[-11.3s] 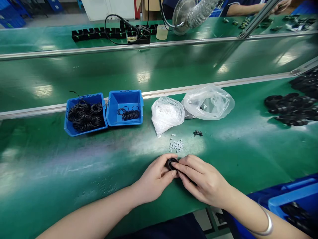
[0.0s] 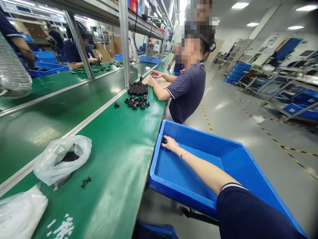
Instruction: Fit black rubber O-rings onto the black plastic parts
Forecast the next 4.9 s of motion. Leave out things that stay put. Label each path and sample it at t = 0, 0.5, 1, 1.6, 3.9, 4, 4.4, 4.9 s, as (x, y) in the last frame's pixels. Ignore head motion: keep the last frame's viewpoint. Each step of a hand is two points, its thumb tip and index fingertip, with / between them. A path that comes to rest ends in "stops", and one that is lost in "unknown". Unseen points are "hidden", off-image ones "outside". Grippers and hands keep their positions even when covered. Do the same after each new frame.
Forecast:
handful of black plastic parts: (164, 140) (165, 142) (176, 138) outside hidden hidden hidden hidden
handful of black plastic parts: hidden hidden hidden hidden (137, 174) outside outside hidden
right hand: (162, 142)/(163, 139) (162, 142)/(163, 141) (167, 131)/(167, 131) unknown

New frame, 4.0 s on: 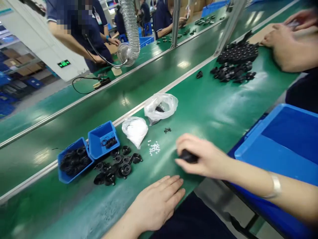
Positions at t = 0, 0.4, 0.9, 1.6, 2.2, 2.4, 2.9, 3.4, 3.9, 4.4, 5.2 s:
large blue plastic bin: (283, 149) (283, 149) outside outside outside outside (222, 168) stops
handful of black plastic parts: (188, 157) (133, 174) hidden hidden hidden hidden hidden hidden hidden hidden hidden
round black plastic part: hidden hidden hidden hidden hidden hidden hidden (132, 169) (133, 167) (137, 176) (140, 176)
left hand: (173, 205)/(185, 191) (164, 201)/(170, 181) (161, 189)/(167, 170) (159, 193)/(164, 173) (158, 192)/(163, 173) (158, 191)/(163, 173) (158, 191)/(163, 176) (86, 223)/(37, 233) (125, 182)/(104, 166) (137, 192)/(134, 175) (138, 177)/(144, 171)
right hand: (180, 162)/(182, 158) (140, 174)/(133, 161) unknown

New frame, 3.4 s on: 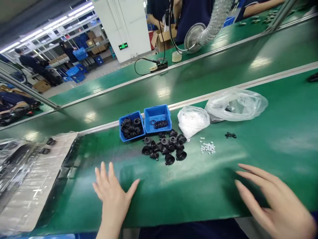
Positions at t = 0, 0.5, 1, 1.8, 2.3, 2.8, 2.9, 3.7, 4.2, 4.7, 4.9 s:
round black plastic part: (181, 155) (182, 154) (185, 164) (192, 165) (187, 164) (187, 163) (190, 164) (192, 167) (194, 168) stops
tiny white plastic insert: hidden hidden hidden hidden hidden hidden (214, 143) (193, 164) (195, 166) stops
left hand: (134, 176)/(110, 164) (170, 163)/(159, 141) (184, 177)/(191, 162) (197, 165)/(200, 163) (185, 154)/(199, 165) (183, 153)/(197, 164) (189, 157)/(196, 161) (195, 174)/(197, 160) (192, 175)/(199, 159) (198, 175)/(201, 161) (199, 173)/(201, 162)
right hand: (238, 185)/(236, 173) (188, 161)/(184, 152) (188, 170)/(187, 161) (217, 141)/(214, 144) (219, 142)/(218, 145) (220, 143)/(220, 146) (220, 143)/(219, 146) (200, 171)/(196, 168) (200, 174)/(195, 173) (226, 155)/(221, 154) (240, 140)/(241, 140)

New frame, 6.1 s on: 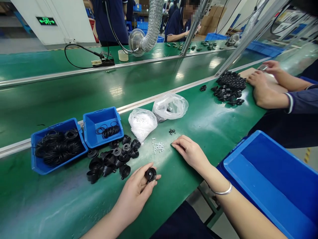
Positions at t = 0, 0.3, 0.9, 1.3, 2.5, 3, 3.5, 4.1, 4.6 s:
round black plastic part: (151, 175) (150, 174) (149, 174) (148, 172) (154, 186) (214, 116) hidden hidden hidden
round black plastic part: hidden hidden hidden hidden hidden hidden (116, 167) (144, 168) (151, 179)
right hand: (175, 144)/(173, 146) (159, 171)/(156, 173) (155, 176)/(149, 175) (158, 183)/(146, 172) (154, 194)/(149, 180) (208, 132)/(205, 124) (177, 149)/(175, 147) (167, 150)/(165, 151) (168, 153)/(167, 154)

